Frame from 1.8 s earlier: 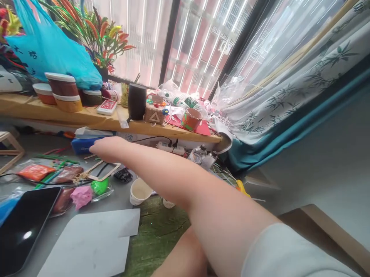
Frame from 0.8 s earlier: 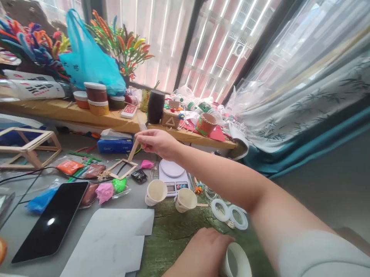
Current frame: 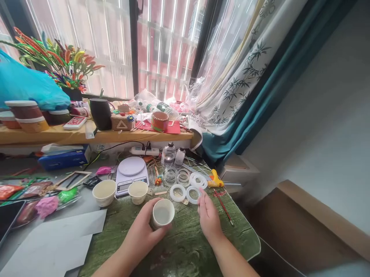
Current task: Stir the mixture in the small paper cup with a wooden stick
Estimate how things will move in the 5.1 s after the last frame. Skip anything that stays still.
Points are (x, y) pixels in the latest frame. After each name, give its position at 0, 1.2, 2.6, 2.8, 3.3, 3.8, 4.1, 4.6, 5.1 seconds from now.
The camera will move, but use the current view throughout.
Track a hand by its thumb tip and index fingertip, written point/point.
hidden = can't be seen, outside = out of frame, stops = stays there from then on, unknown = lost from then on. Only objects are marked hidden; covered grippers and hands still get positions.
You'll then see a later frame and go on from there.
wooden stir stick: hidden (177, 203) (173, 202) (173, 202) (171, 203) (168, 204) (172, 201) (165, 211) (170, 199)
right hand: (201, 197)/(194, 193) (186, 208)/(187, 218) (176, 206)/(183, 216) (176, 206)/(183, 215) (172, 207)/(178, 214) (172, 203)/(176, 211) (174, 202)/(179, 210) (170, 205)/(175, 211) (171, 203)/(177, 210)

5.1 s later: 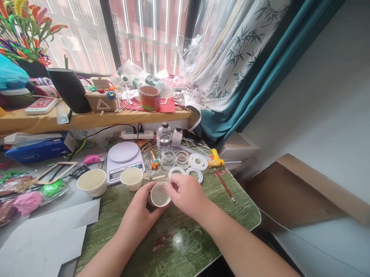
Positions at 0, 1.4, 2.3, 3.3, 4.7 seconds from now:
wooden stir stick: (165, 186) (165, 190) (166, 187) (168, 198) (167, 195)

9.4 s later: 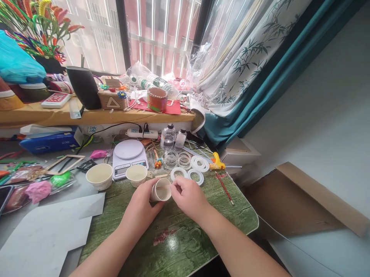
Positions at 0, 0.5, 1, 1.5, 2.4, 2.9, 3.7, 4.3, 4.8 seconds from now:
wooden stir stick: (169, 187) (169, 191) (165, 191) (168, 195) (170, 188) (169, 196) (173, 186) (170, 193) (171, 185)

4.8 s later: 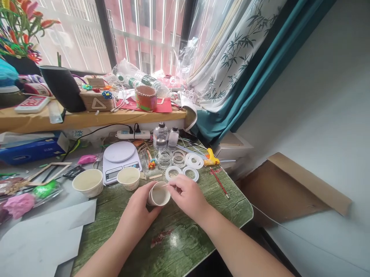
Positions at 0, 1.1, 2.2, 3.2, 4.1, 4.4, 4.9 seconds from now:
small white paper cup: (159, 195) (157, 194) (158, 194) (165, 179) (165, 180) stops
wooden stir stick: (165, 185) (162, 192) (164, 188) hidden (172, 175) (172, 173) (171, 180)
left hand: (157, 203)/(157, 184) (157, 202)/(156, 183) (157, 203)/(157, 184) (168, 187)/(163, 171) stops
right hand: (169, 186)/(168, 190) (168, 191)/(171, 195) (167, 191)/(170, 194) (179, 178)/(185, 180) (178, 176)/(181, 180) (178, 175)/(182, 180) (176, 180)/(182, 183)

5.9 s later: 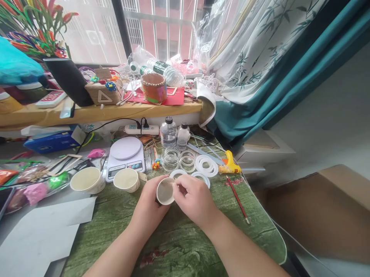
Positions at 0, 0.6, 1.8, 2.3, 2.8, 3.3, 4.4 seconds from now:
wooden stir stick: (172, 184) (172, 183) (170, 184) (173, 191) (168, 192) (172, 187) (170, 194)
left hand: (170, 197)/(167, 179) (170, 197)/(167, 179) (169, 196)/(168, 178) (170, 196)/(168, 179) (169, 195)/(167, 179) (170, 195)/(169, 180) (170, 196)/(174, 183)

